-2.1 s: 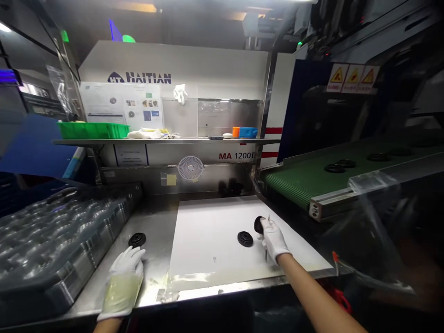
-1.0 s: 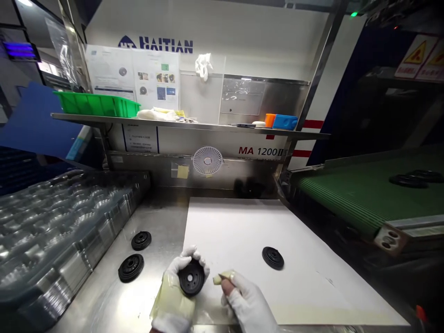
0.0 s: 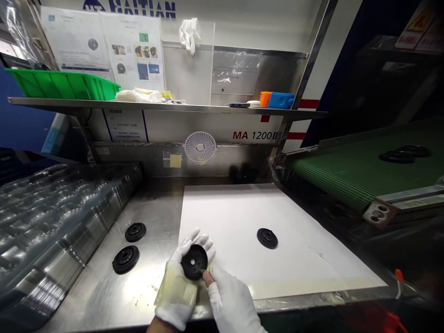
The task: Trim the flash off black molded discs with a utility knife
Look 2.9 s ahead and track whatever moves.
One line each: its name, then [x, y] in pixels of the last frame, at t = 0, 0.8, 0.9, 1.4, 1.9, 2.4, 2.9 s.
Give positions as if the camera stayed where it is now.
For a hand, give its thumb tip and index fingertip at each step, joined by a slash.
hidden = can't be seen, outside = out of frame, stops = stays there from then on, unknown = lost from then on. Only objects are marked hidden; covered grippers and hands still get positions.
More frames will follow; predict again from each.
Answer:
utility knife: [205, 272] [207, 271] [208, 269] [204, 271] [202, 271] [202, 273] [199, 279]
right hand: [210, 273]/[208, 284] [212, 273]/[208, 280] [213, 274]/[209, 282] [210, 276]/[206, 283] [207, 274]/[202, 278] [207, 277]/[202, 281] [206, 282]/[200, 286]

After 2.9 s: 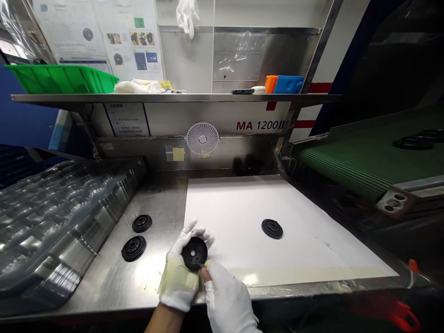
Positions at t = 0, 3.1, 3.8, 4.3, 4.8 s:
black molded disc: [194, 253] [116, 237] stops
black molded disc: [272, 228] [208, 249] [195, 263] [204, 265] [200, 260]
utility knife: [203, 266] [222, 227] [216, 267] [215, 271] [220, 262]
right hand: [210, 270]/[204, 274] [216, 236]/[211, 239] [221, 269]/[219, 277] [220, 271]/[219, 283] [224, 263]/[219, 269]

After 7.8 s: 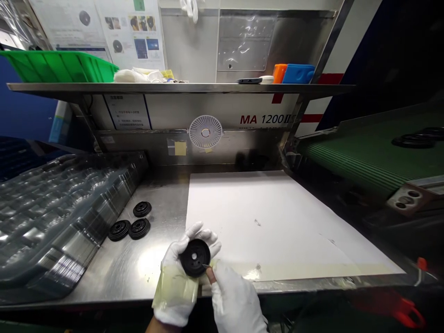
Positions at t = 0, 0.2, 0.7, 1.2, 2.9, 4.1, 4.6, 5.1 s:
black molded disc: [195, 256] [197, 258] [200, 258] [196, 254] [203, 260] [204, 291] stops
utility knife: [207, 267] [209, 268] [213, 265] [212, 264] [290, 268] [266, 289] stops
left hand: [189, 236]/[197, 225] [192, 233]/[196, 227] [195, 233]/[200, 226] [194, 234]/[200, 223] [201, 238]/[204, 230] [204, 257]/[217, 263] [210, 267]/[217, 258] [210, 270]/[218, 266]
right hand: [215, 272]/[212, 282] [216, 272]/[212, 280] [218, 269]/[213, 278] [218, 267]/[213, 278] [268, 249]/[264, 239] [230, 277]/[226, 283] [218, 281]/[221, 292] [224, 281]/[225, 286]

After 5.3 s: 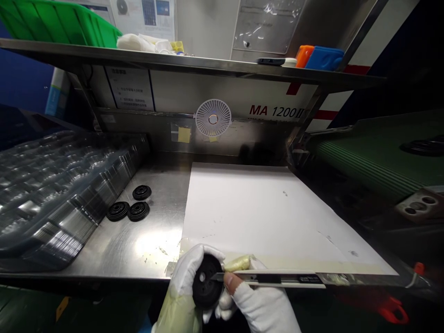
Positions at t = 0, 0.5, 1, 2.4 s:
black molded disc: [207, 280] [208, 279] [208, 277] [218, 288]
utility knife: [267, 279] [270, 284] hidden [273, 266]
left hand: [209, 254]/[217, 252] [208, 251]/[220, 250] [209, 247]/[224, 248] [236, 296]/[238, 277]
right hand: [229, 264]/[224, 274] [219, 269]/[222, 280] unknown

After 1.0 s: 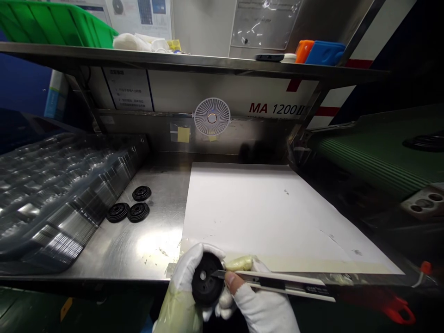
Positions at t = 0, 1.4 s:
black molded disc: [207, 278] [217, 290]
left hand: [208, 248]/[223, 249] [236, 298]/[238, 278]

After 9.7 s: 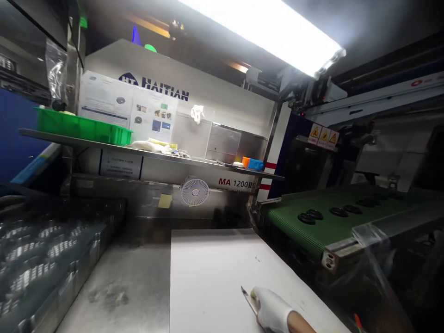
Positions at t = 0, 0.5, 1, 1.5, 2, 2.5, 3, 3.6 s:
black molded disc: [306, 218] [297, 220] [289, 222] [194, 282] [204, 281] [215, 261] [216, 265] [209, 262]
utility knife: [250, 302] [297, 207] [289, 213] [195, 267] [214, 282] [214, 271] [212, 282] [205, 281]
right hand: [258, 320]/[251, 305] [294, 214]/[296, 212] [289, 219]/[288, 222] [196, 272]/[196, 276] [217, 284]/[216, 296] [217, 273]/[215, 283] [217, 279]/[213, 288] [210, 283]/[207, 297]

